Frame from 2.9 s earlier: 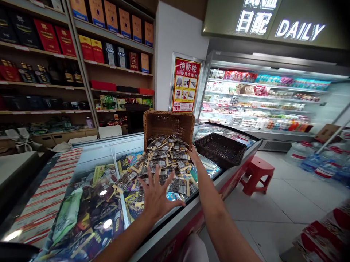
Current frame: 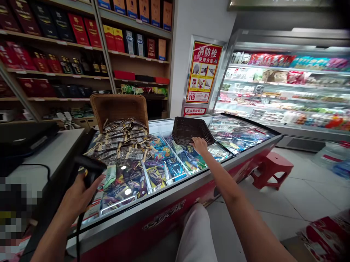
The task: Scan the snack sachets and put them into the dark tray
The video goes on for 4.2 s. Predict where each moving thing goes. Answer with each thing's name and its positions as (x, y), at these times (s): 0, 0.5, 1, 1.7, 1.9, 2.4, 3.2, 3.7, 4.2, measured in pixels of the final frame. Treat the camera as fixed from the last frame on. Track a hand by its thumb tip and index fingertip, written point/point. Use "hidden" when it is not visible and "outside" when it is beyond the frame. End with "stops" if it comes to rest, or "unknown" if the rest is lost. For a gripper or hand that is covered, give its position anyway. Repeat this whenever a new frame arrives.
dark woven tray: (192, 131) (182, 131) stops
black corded barcode scanner: (89, 168) (114, 140) (113, 146) (118, 148) (121, 148) (121, 147) (132, 152) (132, 151) (127, 149)
clear snack sachet with gold edges: hidden hidden hidden (149, 141) (154, 142) (167, 144) (158, 138) (158, 138) (180, 130)
left hand: (106, 175)/(92, 180) (114, 142)/(118, 147) (116, 147)/(120, 149) (121, 150)/(124, 153) (125, 152)/(124, 157) (125, 152)/(126, 157) (134, 158)/(132, 162) (134, 158)/(133, 161) (130, 152)/(129, 156)
right hand: (192, 143)/(191, 141) (188, 144)/(191, 143) (161, 143)/(164, 139) (149, 138)/(151, 139) (157, 136)/(159, 137) (169, 141)/(170, 141) (162, 131)/(163, 137) (162, 132)/(163, 137) (181, 131)/(183, 133)

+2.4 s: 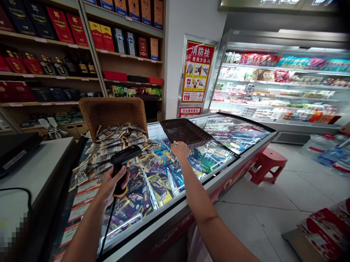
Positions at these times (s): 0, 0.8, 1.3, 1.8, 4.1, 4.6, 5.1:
black corded barcode scanner: (123, 161) (136, 165) (135, 164) (130, 162) (144, 166) (145, 161) (144, 157)
clear snack sachet with gold edges: (173, 151) (164, 146) (164, 146) (186, 135) hidden hidden (183, 142)
left hand: (128, 166)/(128, 171) (139, 172)/(136, 176) (139, 172)/(137, 175) (134, 166)/(131, 169) outside unknown
right hand: (173, 146)/(174, 146) (167, 137)/(168, 143) (167, 137)/(167, 142) (186, 135)/(187, 137) (140, 167)/(143, 165) (139, 163)/(143, 162) (136, 163)/(140, 159)

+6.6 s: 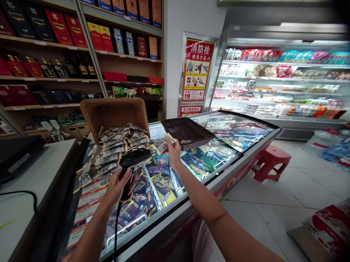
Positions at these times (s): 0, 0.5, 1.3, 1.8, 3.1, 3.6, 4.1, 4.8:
black corded barcode scanner: (132, 163) (136, 163) (90, 160) (93, 161) (138, 165) (110, 160) (62, 166) (93, 162)
clear snack sachet with gold edges: (163, 144) (163, 144) (191, 141) (191, 141) (191, 141) hidden hidden hidden
clear snack sachet with gold edges: hidden hidden hidden hidden (164, 146) (180, 130) (186, 137) (186, 137)
clear snack sachet with gold edges: hidden hidden hidden hidden hidden hidden (131, 156) (149, 149)
left hand: (133, 167)/(132, 176) (136, 169)/(135, 178) (96, 160)/(100, 163) (96, 161)/(101, 166) (141, 170)/(137, 179) (112, 160)/(114, 164) (58, 165)/(75, 170) (95, 160)/(101, 166)
right hand: (167, 138)/(168, 140) (166, 138)/(168, 142) (162, 143)/(164, 144) unknown

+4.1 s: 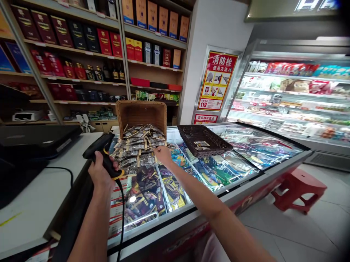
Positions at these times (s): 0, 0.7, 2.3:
black corded barcode scanner: (101, 151) (125, 151) (159, 161)
clear snack sachet with gold edges: (149, 153) (167, 149) (185, 145)
left hand: (100, 149)/(108, 156) (127, 150)/(129, 156) (159, 166)/(156, 176)
right hand: (153, 149)/(155, 153) (175, 143)/(176, 147) (196, 140)/(195, 144)

